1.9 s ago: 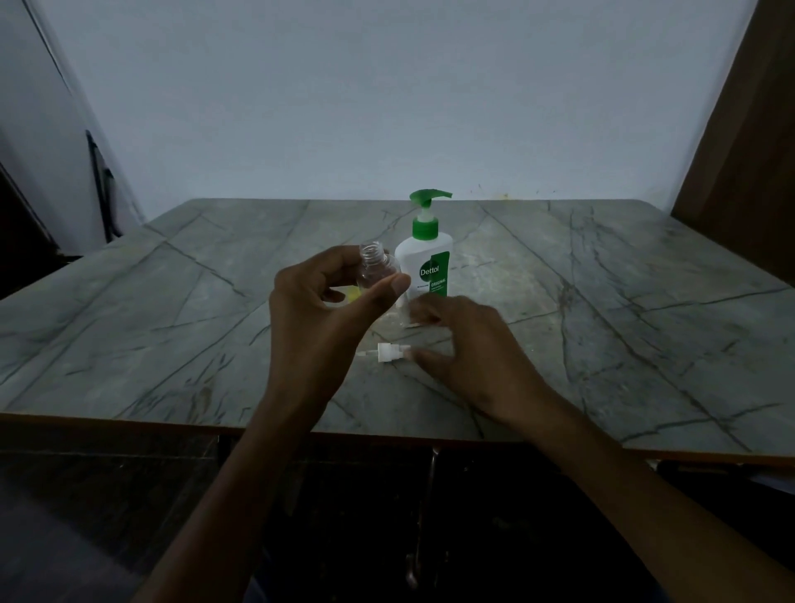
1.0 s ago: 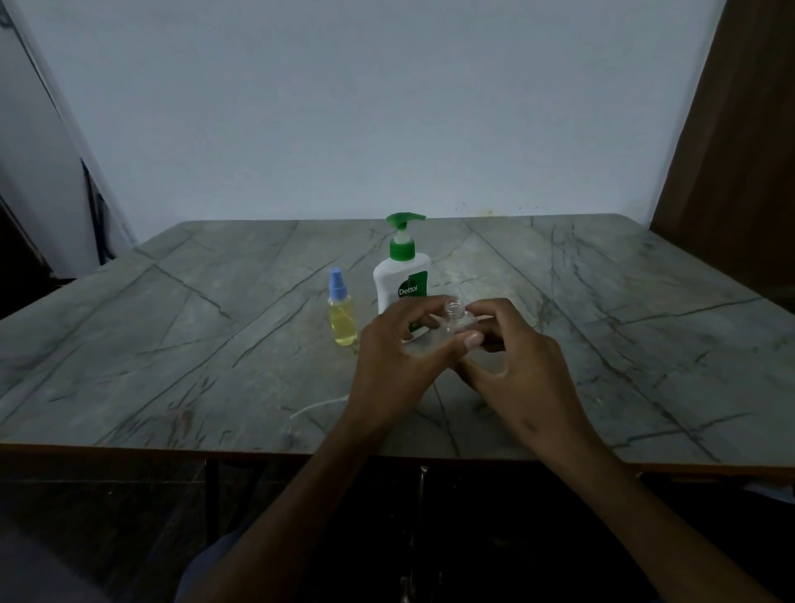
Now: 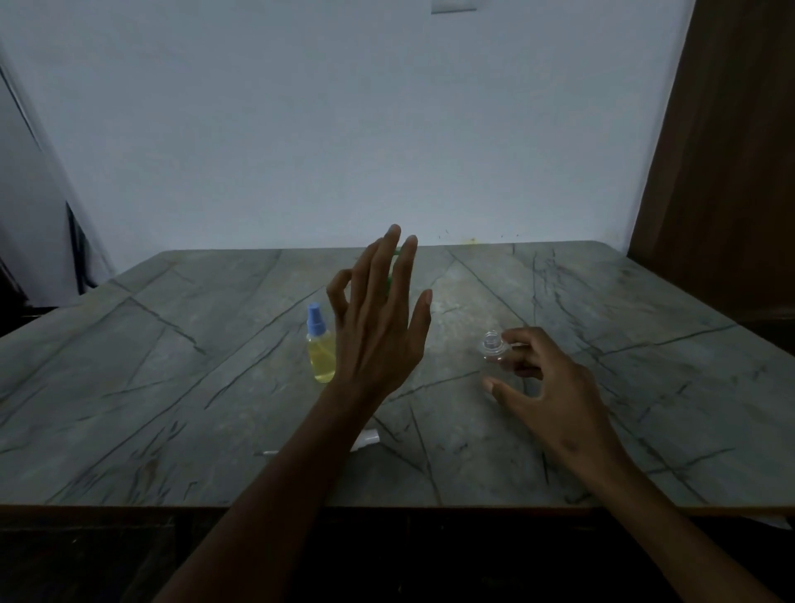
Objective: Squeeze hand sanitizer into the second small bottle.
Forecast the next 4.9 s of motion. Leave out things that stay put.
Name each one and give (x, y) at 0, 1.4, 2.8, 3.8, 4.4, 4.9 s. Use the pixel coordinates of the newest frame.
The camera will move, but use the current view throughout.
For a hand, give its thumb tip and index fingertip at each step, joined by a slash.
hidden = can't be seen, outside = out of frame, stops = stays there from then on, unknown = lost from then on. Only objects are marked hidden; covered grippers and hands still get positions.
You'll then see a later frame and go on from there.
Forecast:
small clear plastic bottle: (497, 361) (532, 358) (614, 367) (470, 312) (435, 293) (429, 298)
white spray cap with tube: (363, 439) (481, 379) (562, 381) stops
left hand: (426, 293)/(402, 241) (473, 394)/(474, 355) (545, 373)/(543, 365) (388, 183)/(392, 211) (382, 240)/(377, 245) (386, 245)/(379, 246)
right hand: (484, 384)/(500, 342) (499, 374)/(505, 360) (576, 382)/(586, 356) (445, 319)/(467, 295) (416, 296)/(429, 278) (402, 305)/(416, 291)

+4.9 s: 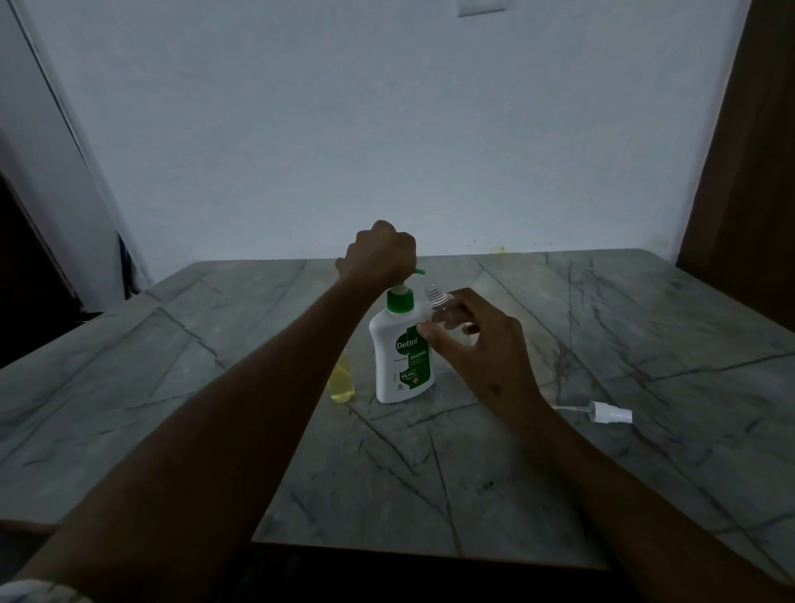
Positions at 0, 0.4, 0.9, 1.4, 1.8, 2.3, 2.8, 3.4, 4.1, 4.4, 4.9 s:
small clear plastic bottle: (452, 316) (451, 312) (451, 305) stops
right hand: (422, 323)/(438, 307) (420, 317)/(437, 293) (420, 311)/(439, 279) (428, 305)/(453, 276) (440, 307)/(455, 274) (439, 309)/(457, 275) stops

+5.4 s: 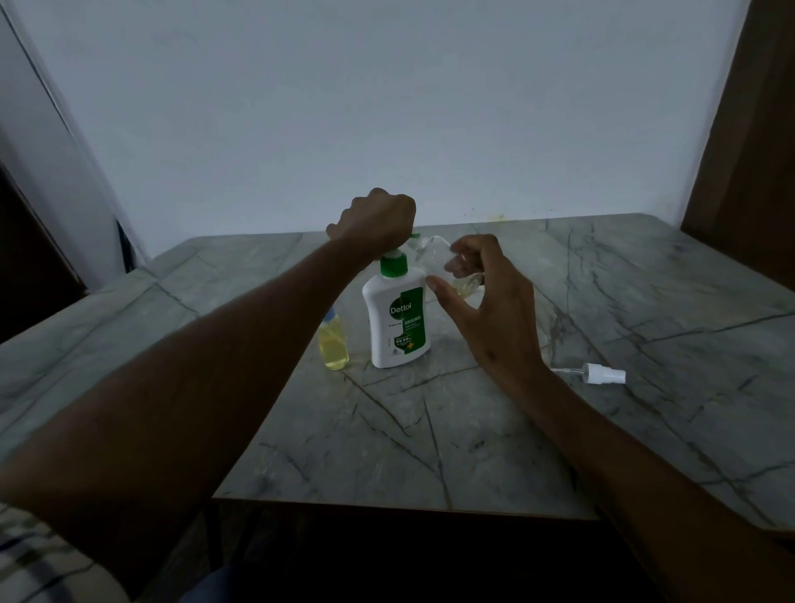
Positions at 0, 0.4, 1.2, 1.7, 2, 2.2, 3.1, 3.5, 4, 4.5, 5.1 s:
right hand: (429, 278)/(455, 253) (430, 277)/(455, 252) (434, 278)/(452, 244) (439, 274)/(456, 238) (442, 276)/(460, 237) (441, 279)/(459, 235) (445, 279)/(469, 248) stops

